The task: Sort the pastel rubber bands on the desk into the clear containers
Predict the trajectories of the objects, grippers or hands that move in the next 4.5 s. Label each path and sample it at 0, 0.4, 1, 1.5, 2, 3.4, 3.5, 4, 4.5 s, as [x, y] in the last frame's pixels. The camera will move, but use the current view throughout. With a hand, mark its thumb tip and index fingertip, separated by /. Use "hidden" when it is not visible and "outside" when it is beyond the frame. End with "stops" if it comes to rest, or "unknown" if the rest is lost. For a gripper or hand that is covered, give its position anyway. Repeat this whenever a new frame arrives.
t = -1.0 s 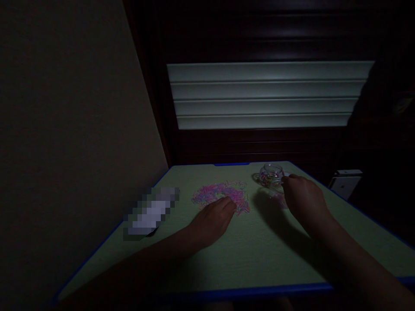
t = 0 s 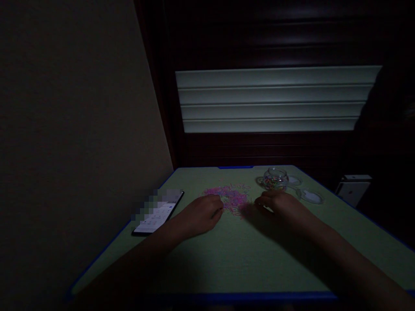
pink rubber band: hidden hidden hidden [243, 207] [249, 202] [250, 206] [251, 205] [284, 183] [291, 186]
left hand: [222, 211]/[221, 215] [243, 223]/[238, 224] [240, 218]/[239, 221] [235, 215]/[240, 216] [235, 211]/[240, 211] [238, 215]/[244, 212] [236, 213]/[243, 212] stops
right hand: [260, 207]/[259, 211] [259, 207]/[260, 213] [258, 207]/[260, 212] [258, 207]/[259, 213] [254, 209]/[249, 206] [255, 210]/[256, 214] [257, 207]/[257, 212] [290, 190]/[285, 189] [296, 190]/[294, 193]

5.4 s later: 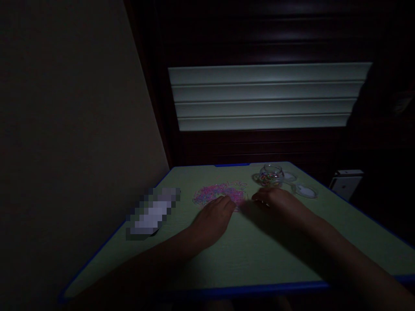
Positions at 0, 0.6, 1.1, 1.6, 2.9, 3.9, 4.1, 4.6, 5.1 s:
left hand: [230, 210]/[233, 212] [229, 209]/[230, 212] [229, 210]/[231, 212] [229, 210]/[231, 213] [229, 209]/[232, 210] [236, 214]/[239, 212] [238, 214]/[240, 213] stops
right hand: [259, 202]/[257, 207] [256, 207]/[255, 212] [254, 207]/[255, 212] [253, 207]/[254, 212] [252, 207]/[256, 214] [248, 216]/[247, 212] [248, 216]/[247, 213] [252, 211]/[248, 214] [253, 208]/[251, 214]

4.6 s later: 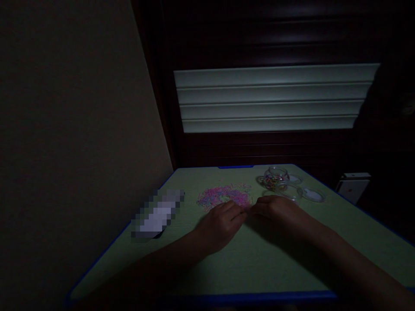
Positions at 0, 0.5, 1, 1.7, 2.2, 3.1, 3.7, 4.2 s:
pink rubber band: [249, 209] [249, 209] [254, 205] [291, 184] [291, 185] [290, 184] hidden hidden
left hand: [243, 219]/[245, 218] [243, 218]/[245, 218] [242, 219]/[244, 219] [242, 219]/[243, 220] [243, 219]/[243, 221] [242, 219]/[243, 221] [239, 217]/[239, 219] [235, 215]/[235, 219]
right hand: [257, 214]/[253, 217] [258, 211]/[256, 217] [263, 207]/[263, 213] [298, 189]/[293, 189] [297, 190]/[293, 190] [297, 188]/[291, 188] [274, 188]/[271, 190] [268, 194]/[266, 199]

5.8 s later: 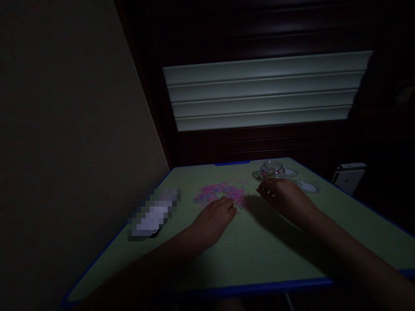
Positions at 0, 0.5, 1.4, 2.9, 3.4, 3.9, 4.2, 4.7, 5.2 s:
pink rubber band: hidden hidden [241, 203] [250, 196] [272, 176] [284, 177] [283, 178] hidden hidden
left hand: [230, 213]/[233, 216] [229, 214]/[234, 215] [235, 209]/[237, 210] [236, 211]/[238, 210] [235, 211]/[238, 212] [235, 211]/[238, 213] [236, 212]/[238, 213] [236, 211]/[237, 213] [227, 205]/[229, 207]
right hand: [262, 190]/[262, 196] [260, 193]/[259, 197] [250, 206]/[250, 210] [255, 197]/[252, 200] [276, 179]/[276, 182] [291, 181]/[289, 183] [290, 183]/[288, 185] [276, 182]/[273, 184] [255, 204]/[256, 209]

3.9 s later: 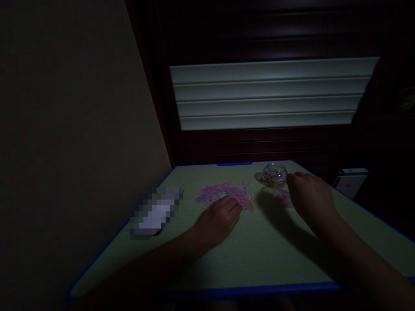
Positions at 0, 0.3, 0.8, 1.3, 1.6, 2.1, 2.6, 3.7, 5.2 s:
pink rubber band: hidden hidden hidden hidden hidden hidden hidden [215, 201] [243, 209]
left hand: [238, 212]/[240, 214] [239, 213]/[241, 214] [238, 212]/[240, 214] [230, 206]/[232, 207] [218, 201]/[221, 205] [209, 206]/[210, 211] [210, 208]/[210, 213] [211, 204]/[212, 210] [239, 217]/[236, 220]
right hand: [295, 184]/[292, 186] [294, 185]/[291, 187] [279, 184]/[277, 186] [258, 205]/[258, 210] [261, 205]/[261, 211] [260, 205]/[260, 211] [260, 205]/[261, 212] [260, 206]/[261, 211] [252, 214]/[249, 218]

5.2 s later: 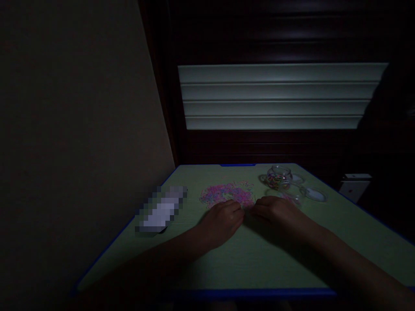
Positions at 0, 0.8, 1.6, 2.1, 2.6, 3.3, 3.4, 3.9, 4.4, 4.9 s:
pink rubber band: [248, 210] [257, 203] [284, 182] [290, 182] [288, 184] [288, 184] [289, 184] [289, 184] hidden hidden
right hand: [257, 215]/[253, 220] [265, 207]/[263, 213] [288, 185]/[288, 188] [296, 185]/[295, 189] [295, 188]/[294, 191] [294, 189]/[293, 191] [294, 190]/[294, 191] [295, 189]/[293, 191] [292, 187]/[291, 189] [265, 207]/[263, 213]

